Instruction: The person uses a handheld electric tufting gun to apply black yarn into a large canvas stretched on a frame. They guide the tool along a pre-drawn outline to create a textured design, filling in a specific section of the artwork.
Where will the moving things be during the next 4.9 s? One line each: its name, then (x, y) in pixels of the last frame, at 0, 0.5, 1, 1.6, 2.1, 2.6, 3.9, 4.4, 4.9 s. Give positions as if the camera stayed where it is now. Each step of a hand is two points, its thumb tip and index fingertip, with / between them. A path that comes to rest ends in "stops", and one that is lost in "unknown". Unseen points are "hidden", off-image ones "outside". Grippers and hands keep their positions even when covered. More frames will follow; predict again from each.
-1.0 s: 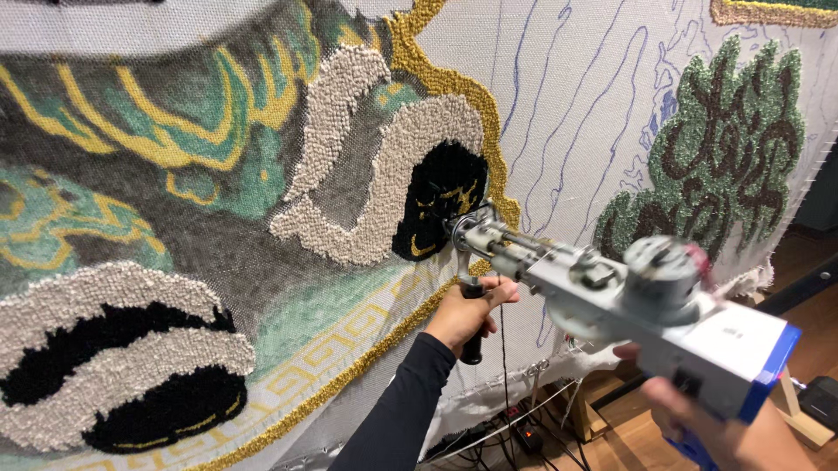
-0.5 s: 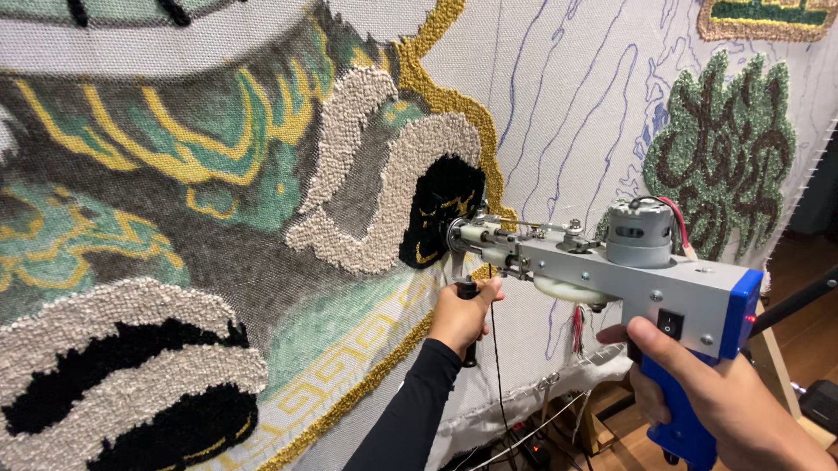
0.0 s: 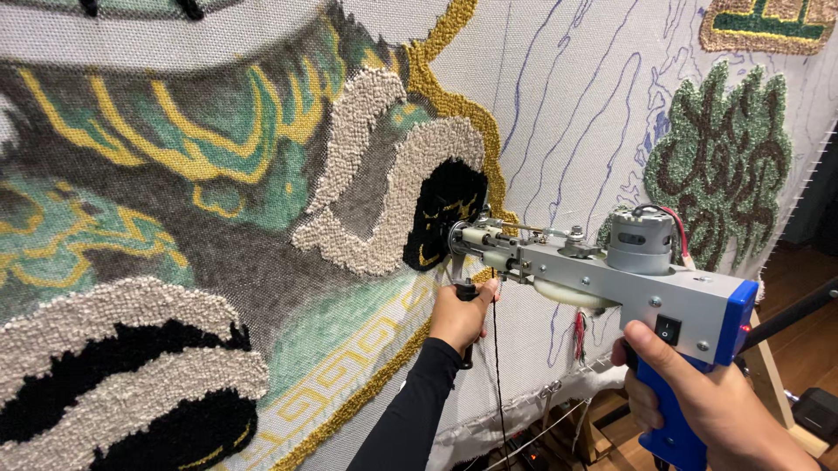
silver and blue tufting gun: (626, 290) (624, 283) (626, 274) (634, 270) (640, 273) (694, 292) (759, 308) (727, 308) (710, 306)
left hand: (495, 280)/(492, 299) (492, 276)/(494, 287) (492, 266)/(492, 283) (494, 265)/(494, 283) (498, 263)/(497, 284) (541, 289)/(531, 275) (580, 308)/(591, 310) (562, 318)/(561, 322) (548, 320)/(555, 325)
right hand: (628, 330)/(626, 354) (627, 324)/(620, 351) (629, 314)/(625, 342) (633, 309)/(623, 341) (643, 313)/(627, 345) (740, 337)/(668, 356) outside/(727, 373) (791, 359)/(706, 377) (773, 353)/(694, 372)

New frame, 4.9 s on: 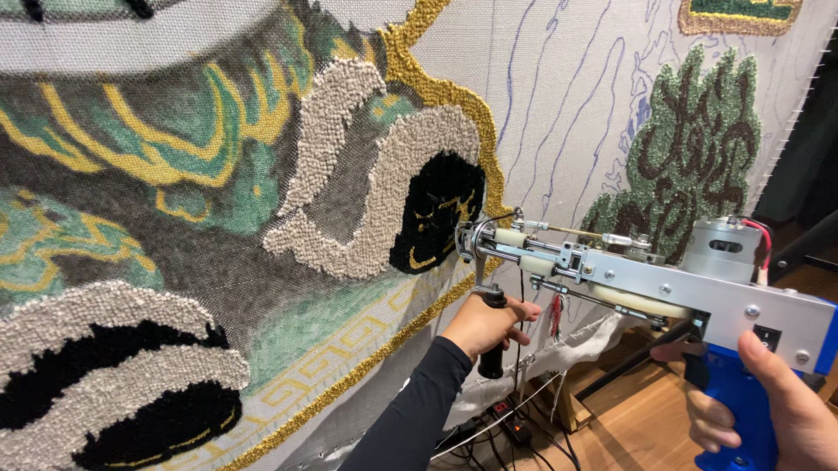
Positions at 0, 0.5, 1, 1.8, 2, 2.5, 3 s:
silver and blue tufting gun: (687, 293) (681, 294) (653, 294) (607, 289) (607, 282) (611, 275) (616, 266)
left hand: (527, 307)/(535, 312) (528, 311)/(531, 315) (513, 287)/(514, 296) (479, 271)/(482, 280) (479, 268)/(481, 278) (478, 261)/(480, 270) (479, 254)/(482, 263)
right hand: (747, 341)/(670, 359) (743, 339)/(665, 358) (685, 337)/(632, 354) (606, 335)/(610, 344) (600, 325)/(598, 346) (608, 314)/(611, 318) (610, 305)/(613, 300)

